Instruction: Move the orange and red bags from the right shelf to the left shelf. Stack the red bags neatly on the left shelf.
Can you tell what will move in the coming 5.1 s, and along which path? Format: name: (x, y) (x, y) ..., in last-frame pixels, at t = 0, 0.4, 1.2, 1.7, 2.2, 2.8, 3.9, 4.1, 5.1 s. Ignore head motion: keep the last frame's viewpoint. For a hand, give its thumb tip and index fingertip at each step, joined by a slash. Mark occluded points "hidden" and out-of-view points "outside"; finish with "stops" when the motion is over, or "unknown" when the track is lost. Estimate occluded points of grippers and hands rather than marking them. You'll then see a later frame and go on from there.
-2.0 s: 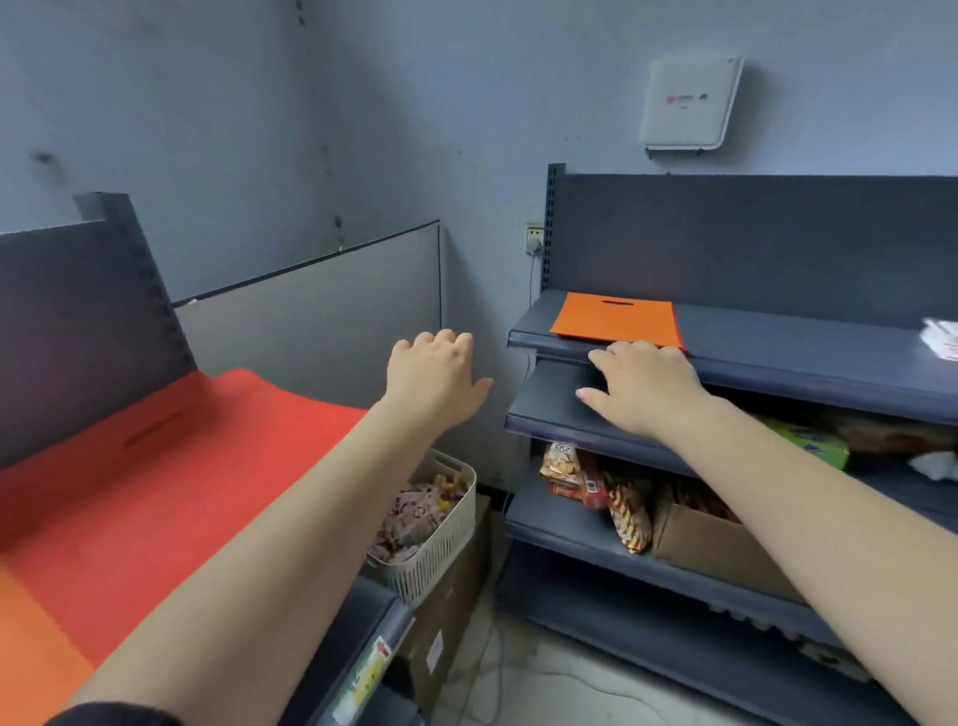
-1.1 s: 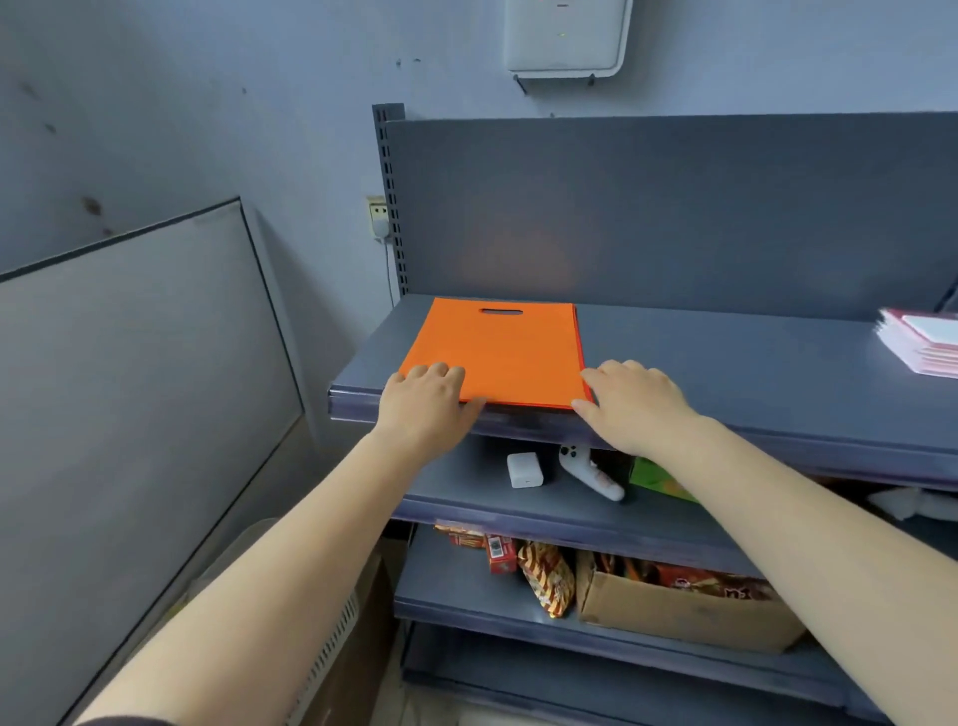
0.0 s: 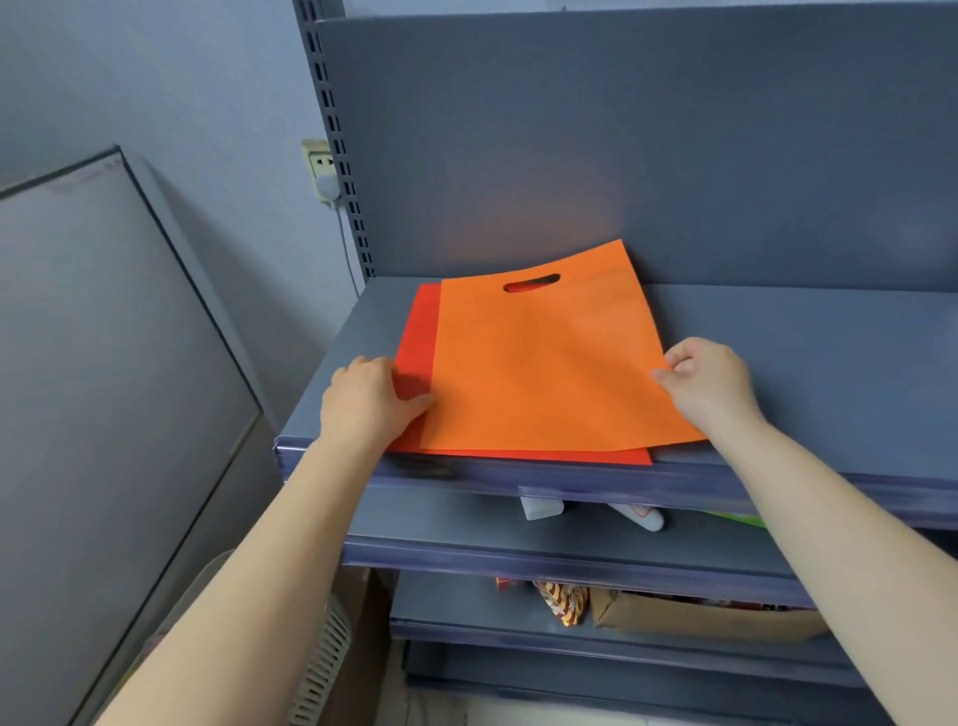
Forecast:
single orange bag: (546, 359) (565, 334) (184, 699) hidden hidden hidden hidden hidden hidden
left hand: (426, 394)/(392, 379) (391, 366)/(385, 361) unknown
right hand: (656, 365)/(662, 360) (686, 353)/(675, 336) outside/(497, 724) unknown

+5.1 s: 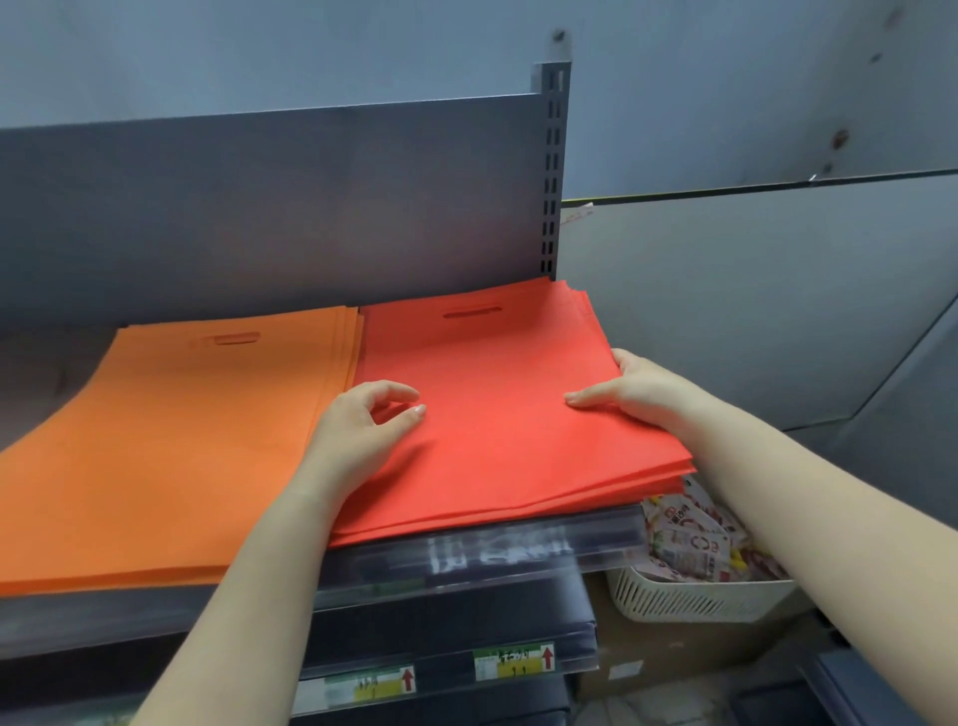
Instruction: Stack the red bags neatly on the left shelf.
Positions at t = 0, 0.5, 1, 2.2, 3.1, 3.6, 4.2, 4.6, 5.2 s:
stack of red bags: (501, 412) (531, 397) (541, 403) (495, 319) (486, 199) (500, 186) (495, 276) (481, 228) (485, 242)
left hand: (421, 408)/(422, 399) (405, 404)/(406, 394) (442, 411)/(423, 370) (366, 147)/(310, 88) (368, 87)/(318, 55) (373, 111)/(333, 73) (397, 219)/(375, 188) (377, 182)/(354, 147) (374, 129)/outside
right hand: (562, 401)/(572, 369) (625, 399)/(629, 356) (617, 389)/(614, 403) (580, 175)/(621, 108) (568, 90)/(610, 53) (585, 129)/(637, 70) (580, 255)/(600, 206) (570, 202)/(588, 159) (590, 135)/outside

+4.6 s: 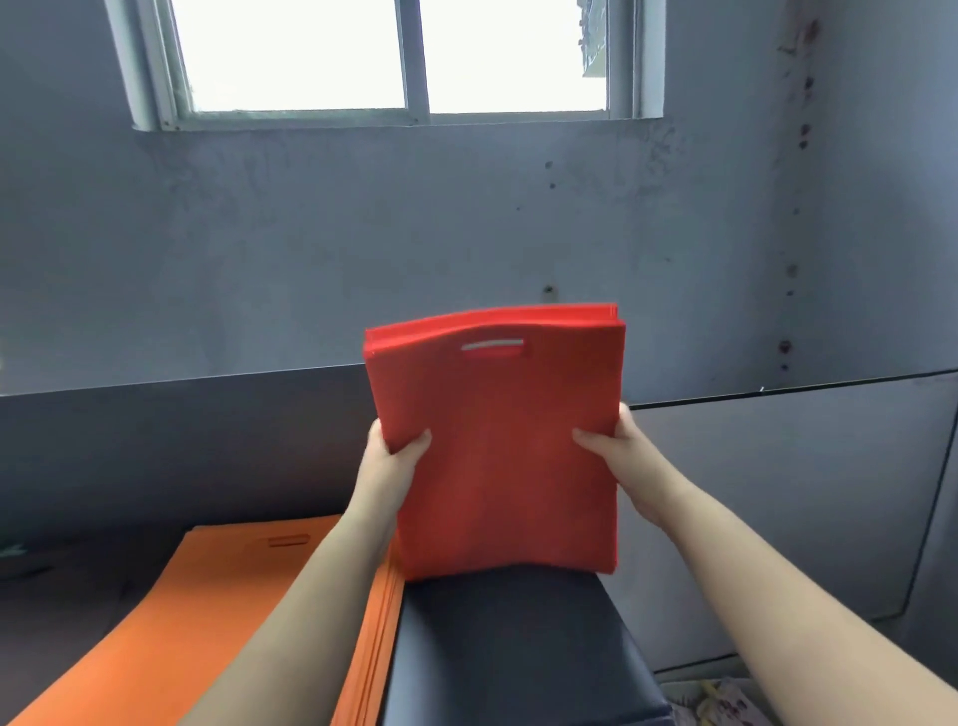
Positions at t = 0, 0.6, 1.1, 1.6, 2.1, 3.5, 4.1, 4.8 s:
stack of red bags: (501, 446) (507, 462) (504, 465) (511, 471) (517, 459) (503, 458) (506, 455) (526, 530)
left hand: (429, 424)/(414, 400) (432, 396)/(355, 309) (437, 372)/(405, 319) (434, 426)/(421, 352) (428, 369)/(375, 325) (422, 413)/(410, 403) (417, 415)/(402, 396) (437, 461)/(426, 462)
right hand: (568, 434)/(578, 402) (577, 393)/(637, 290) (573, 379)/(586, 313) (572, 385)/(579, 334) (567, 363)/(583, 340) (572, 422)/(589, 405) (581, 434)/(602, 401) (576, 479)/(577, 465)

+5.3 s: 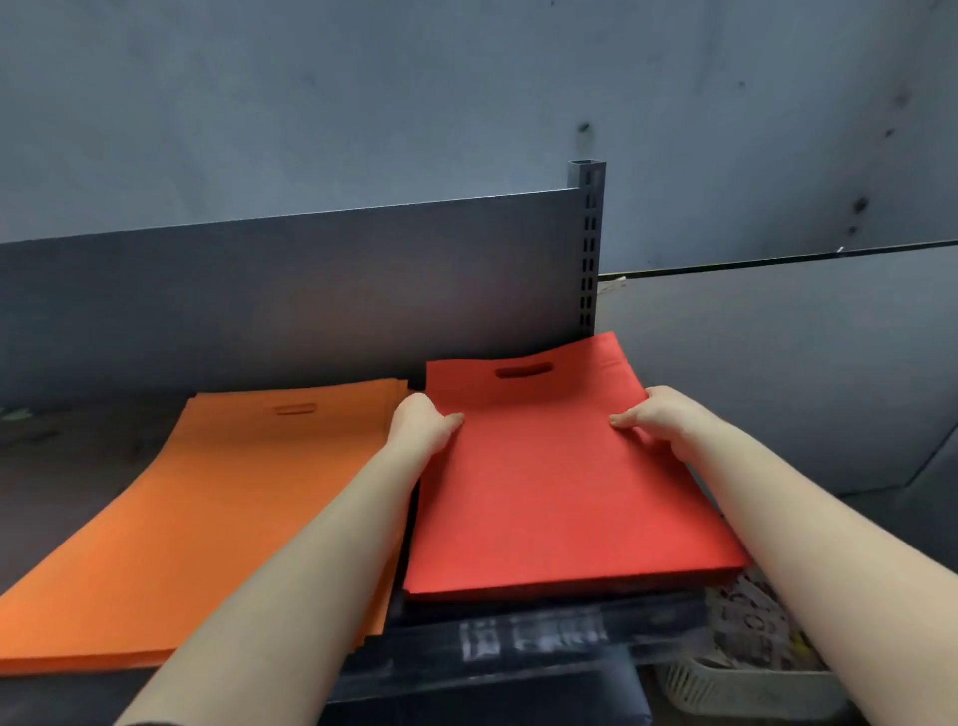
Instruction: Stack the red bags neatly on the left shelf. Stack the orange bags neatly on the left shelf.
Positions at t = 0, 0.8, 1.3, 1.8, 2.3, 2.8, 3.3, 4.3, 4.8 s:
stack of red bags: (551, 472) (555, 474) (530, 493) (457, 512) stops
stack of orange bags: (232, 516) (232, 516) (232, 516) (232, 516) (232, 516) (213, 518) (212, 510) (260, 495) (265, 458)
left hand: (463, 412)/(444, 426) (523, 445)/(497, 411) (513, 573)/(488, 505) (467, 540)/(458, 473) (237, 616)/(261, 558) (189, 518)/(207, 508) (180, 508)/(198, 485) (141, 577)/(199, 524) (78, 558)/(103, 530)
right hand: (604, 426)/(616, 418) (541, 449)/(550, 425) (508, 555)/(504, 491) (484, 519)/(489, 471) (333, 550)/(341, 524) (363, 572)/(388, 498) (311, 552)/(361, 537) (312, 525)/(345, 501) unknown

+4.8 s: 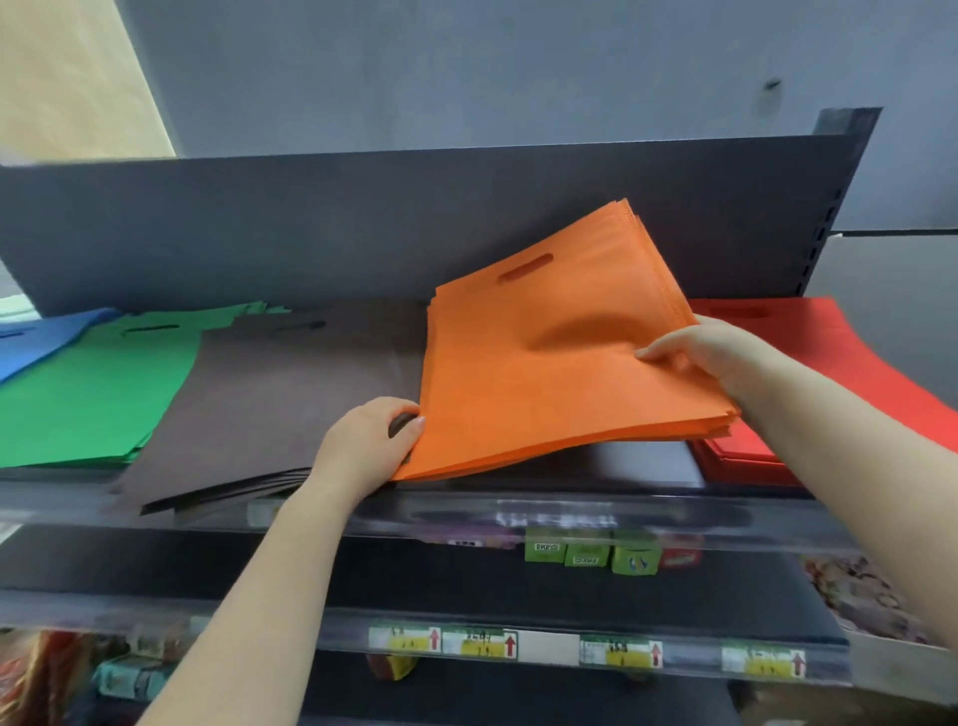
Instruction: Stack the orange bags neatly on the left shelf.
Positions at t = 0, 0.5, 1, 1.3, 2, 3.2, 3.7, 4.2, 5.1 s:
stack of orange bags: (557, 352) (617, 317) (612, 319) (585, 178) (560, 235) (560, 209) (555, 256) (555, 263) (566, 253)
left hand: (418, 410)/(416, 396) (488, 319)/(495, 357) (505, 337)/(497, 336) (474, 286)/(457, 214) (479, 161)/(474, 138) (484, 210)/(479, 212) (493, 223)/(483, 221) (487, 157)/(478, 139) (498, 139)/(463, 86)

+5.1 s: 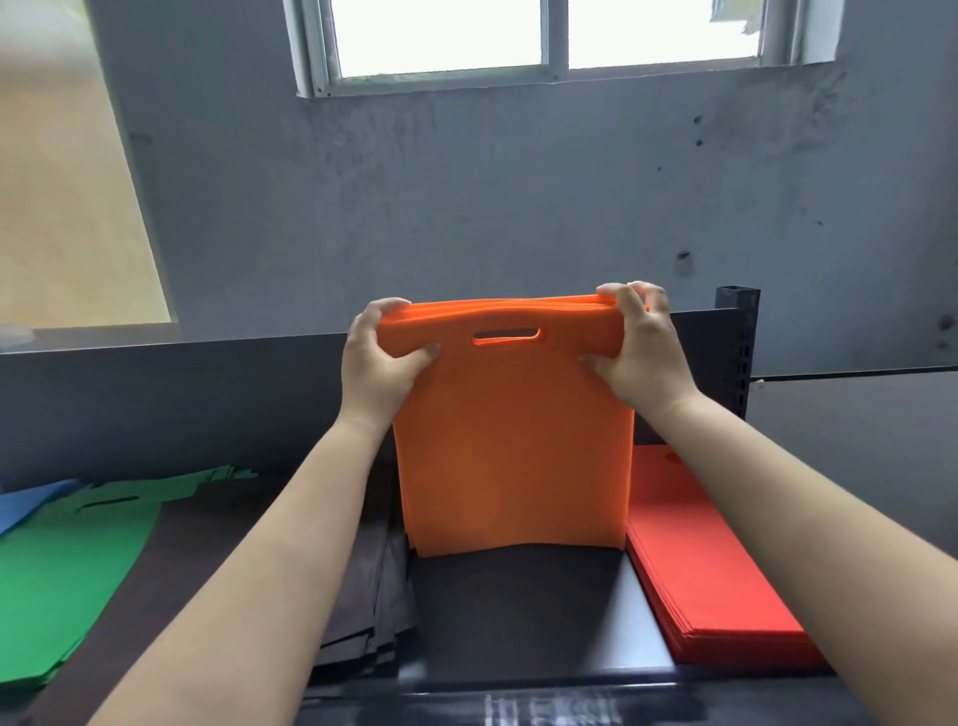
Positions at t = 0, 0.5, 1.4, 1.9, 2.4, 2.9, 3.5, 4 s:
stack of orange bags: (512, 427) (514, 426) (514, 414) (515, 397) (516, 395) (510, 394) (518, 419) (510, 411)
left hand: (443, 343)/(412, 306) (441, 327)/(411, 299) (448, 379)/(446, 379) (454, 406)/(441, 394) (437, 387)/(423, 371) (429, 404)/(422, 387) (433, 442)/(414, 418) (430, 452)/(415, 429)
right hand: (584, 356)/(596, 290) (580, 348)/(617, 304) (571, 392)/(579, 379) (573, 405)/(581, 387) (574, 396)/(588, 374) (571, 412)/(588, 388) (582, 446)/(610, 414) (582, 452)/(598, 424)

